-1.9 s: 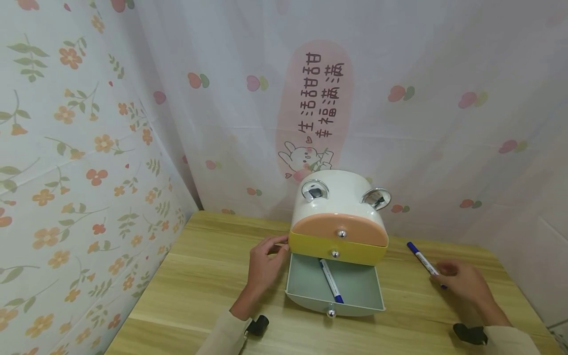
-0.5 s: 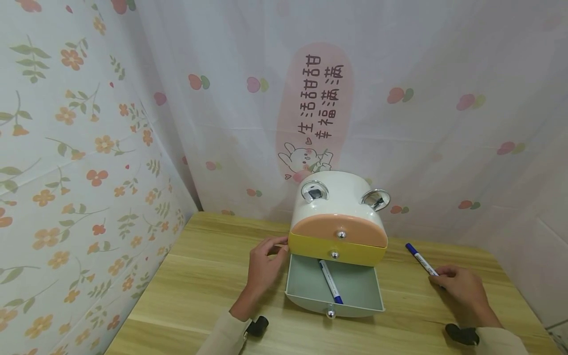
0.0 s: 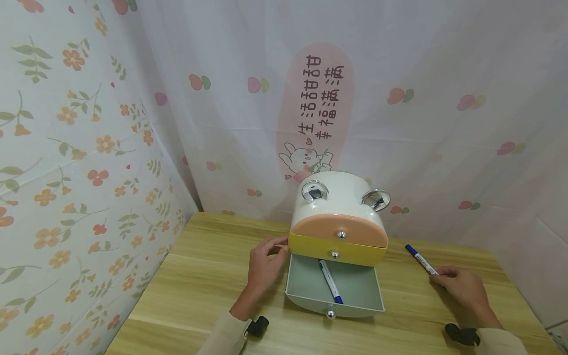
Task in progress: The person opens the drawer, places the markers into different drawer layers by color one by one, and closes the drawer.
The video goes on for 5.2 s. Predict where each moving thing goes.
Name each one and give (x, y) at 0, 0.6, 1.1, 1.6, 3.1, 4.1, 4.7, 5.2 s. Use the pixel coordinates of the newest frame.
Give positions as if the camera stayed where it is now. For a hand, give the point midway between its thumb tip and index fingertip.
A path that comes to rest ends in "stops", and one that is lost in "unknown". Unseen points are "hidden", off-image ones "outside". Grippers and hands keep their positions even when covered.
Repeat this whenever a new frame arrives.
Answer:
white marker with blue cap: (425, 264) (422, 263) (419, 264) (418, 268) (421, 274) (421, 281) (420, 282) (416, 284)
right hand: (438, 276) (437, 275) (435, 276) (434, 280) (437, 288) (435, 292) (435, 293) (431, 293)

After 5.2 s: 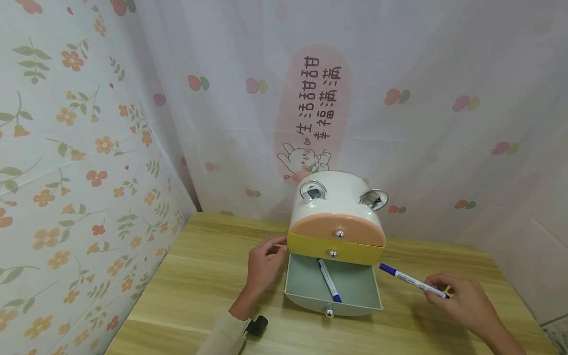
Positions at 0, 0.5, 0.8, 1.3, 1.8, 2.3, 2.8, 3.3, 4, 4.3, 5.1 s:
white marker with blue cap: (414, 282) (409, 281) (410, 282) (403, 282) (394, 280) (384, 277) (376, 273) (369, 269) (358, 270) (356, 272) (347, 278)
right hand: (428, 291) (424, 291) (424, 291) (418, 290) (410, 290) (399, 285) (392, 280) (386, 275) (374, 278) (372, 279) (361, 285)

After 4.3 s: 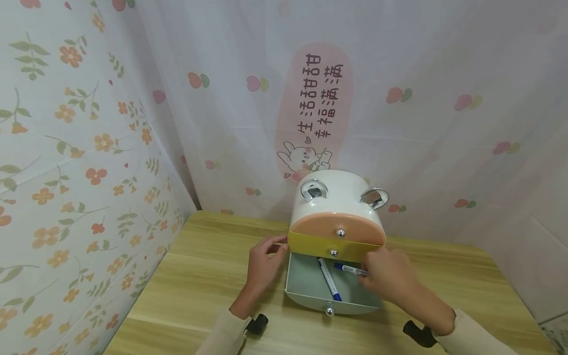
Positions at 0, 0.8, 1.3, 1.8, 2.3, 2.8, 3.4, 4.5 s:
white marker with blue cap: (357, 271) (347, 276) (346, 276) (346, 282) (336, 275) stops
right hand: (373, 278) (361, 284) (358, 281) (358, 279) (362, 281) (361, 284) (360, 293) (341, 328)

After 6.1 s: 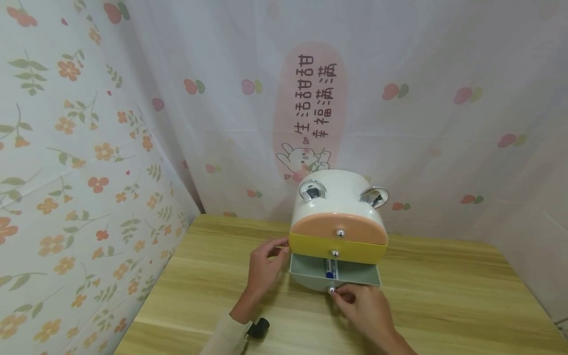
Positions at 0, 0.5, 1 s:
right hand: (336, 298) (335, 286) (336, 279)

